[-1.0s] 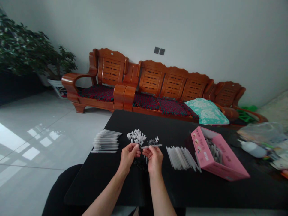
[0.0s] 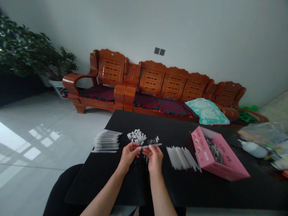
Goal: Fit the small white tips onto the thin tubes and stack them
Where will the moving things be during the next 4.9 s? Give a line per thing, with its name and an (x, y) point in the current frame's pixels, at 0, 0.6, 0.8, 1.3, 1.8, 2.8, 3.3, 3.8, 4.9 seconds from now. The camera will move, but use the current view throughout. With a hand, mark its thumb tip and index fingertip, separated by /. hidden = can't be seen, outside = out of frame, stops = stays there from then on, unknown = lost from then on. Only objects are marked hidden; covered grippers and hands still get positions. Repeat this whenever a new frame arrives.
translucent pen tube: (151, 146) (151, 145) (151, 146) (152, 147) (154, 149) (138, 153) (136, 152) (137, 152) (106, 152)
left hand: (141, 146)/(140, 147) (139, 145)/(140, 150) (141, 147)/(140, 150) (139, 147)/(139, 150) (134, 142)/(134, 141) (130, 142)/(131, 138) (131, 140)/(131, 138) (133, 141)/(132, 140) (97, 136)/(95, 136)
right hand: (150, 144)/(151, 146) (150, 145)/(150, 146) (149, 145)/(150, 146) (150, 146)/(151, 148) (153, 147)/(153, 149) (139, 152)/(136, 155) (137, 153)/(135, 156) (138, 151)/(136, 155) (143, 150)/(140, 152)

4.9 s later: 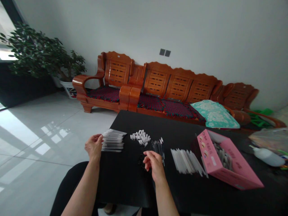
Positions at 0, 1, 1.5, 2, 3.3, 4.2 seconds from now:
translucent pen tube: hidden (174, 158) (171, 153) (165, 154) (165, 147) (164, 144)
left hand: (102, 135)/(101, 135) (126, 144)/(127, 142) (133, 151)/(136, 150) (140, 150)/(141, 150) (141, 149)/(142, 149) (143, 152)/(144, 152)
right hand: (147, 151)/(144, 153) (176, 161)/(176, 161) (170, 154)/(170, 157) (166, 152)/(164, 155) (165, 146)/(164, 149) (165, 143)/(163, 145)

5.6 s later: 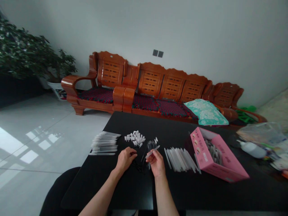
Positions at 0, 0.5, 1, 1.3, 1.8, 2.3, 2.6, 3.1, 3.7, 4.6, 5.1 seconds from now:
translucent pen tube: (153, 151) (149, 148) (143, 146) stops
left hand: (135, 154)/(136, 153) (134, 147)/(134, 148) (130, 148)/(132, 146) (132, 150)/(132, 149) (132, 150)/(133, 148) (133, 150)/(132, 148) (133, 150)/(133, 148) (135, 148)/(134, 147) (135, 146)/(134, 147) (134, 146)/(134, 145) (134, 146)/(135, 143)
right hand: (154, 151)/(152, 151) (149, 148)/(147, 148) (143, 146)/(141, 146) stops

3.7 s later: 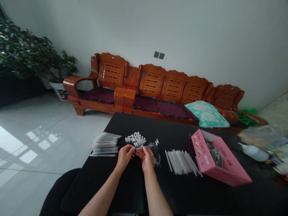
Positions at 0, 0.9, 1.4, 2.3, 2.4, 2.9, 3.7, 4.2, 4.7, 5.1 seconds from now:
translucent pen tube: (144, 147) (144, 147) (144, 147) (144, 147) (144, 147) (144, 147) (146, 148) (144, 149) (141, 152) (139, 153)
left hand: (136, 148)/(135, 149) (135, 148)/(135, 146) (135, 147)/(135, 145) (135, 147)/(135, 146) (135, 148)/(135, 146) (136, 148)/(136, 146) (135, 145)/(136, 143) (136, 146)/(135, 145) (129, 143)/(130, 141) (129, 143)/(130, 142)
right hand: (144, 147)/(143, 148) (143, 146)/(143, 149) (143, 146)/(143, 149) (143, 146)/(143, 148) (143, 146)/(143, 148) (143, 146)/(143, 148) (145, 148)/(144, 149) (144, 148)/(144, 149) (142, 153)/(140, 153) (141, 154)/(137, 154)

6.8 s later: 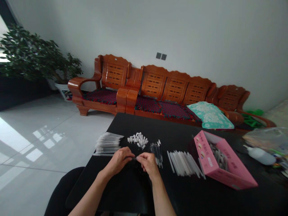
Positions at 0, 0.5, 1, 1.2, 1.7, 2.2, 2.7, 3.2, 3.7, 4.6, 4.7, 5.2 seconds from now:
translucent pen tube: (135, 158) (108, 150) hidden hidden hidden hidden hidden hidden hidden hidden hidden hidden
translucent pen tube: hidden hidden (171, 161) (171, 161) (171, 161) (169, 160) (163, 154) (161, 155) (160, 148) (156, 149) (154, 150) (157, 153)
left hand: (133, 159)/(137, 158) (106, 149)/(109, 147) (108, 155)/(113, 145) (109, 153)/(114, 145) (111, 151)/(115, 142) (130, 155)/(134, 147) (146, 155)/(145, 154) (144, 151)/(144, 152) (135, 153)/(136, 152) (138, 155)/(139, 155) (138, 153)/(140, 151) (133, 146)/(134, 143)
right hand: (137, 157)/(137, 159) (140, 154)/(138, 157) (141, 154)/(139, 157) (141, 154)/(139, 157) (150, 154)/(148, 156) (169, 162)/(169, 162) (161, 155)/(161, 158) (159, 155)/(159, 158) (157, 149)/(158, 148) (153, 149)/(155, 149) (150, 150)/(151, 150) (155, 154)/(156, 153)

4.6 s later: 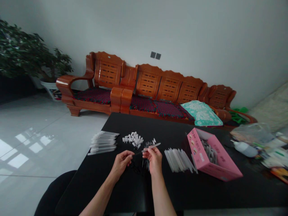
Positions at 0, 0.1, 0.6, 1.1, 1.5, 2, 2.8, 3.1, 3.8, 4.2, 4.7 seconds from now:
left hand: (133, 155)/(134, 155) (133, 152)/(136, 151) (128, 146)/(129, 142) (134, 150)/(136, 149) (136, 155)/(137, 152) (137, 153)/(137, 153) (138, 152)/(137, 153) (137, 152)/(137, 152) (137, 152)/(136, 152) (137, 152)/(136, 151) (137, 154)/(136, 150)
right hand: (149, 148)/(150, 148) (145, 149)/(147, 149) (151, 152)/(151, 151) (152, 153)/(152, 152) (148, 151)/(149, 150) (146, 150)/(147, 149) (146, 149)/(147, 148) (145, 149)/(146, 148) stops

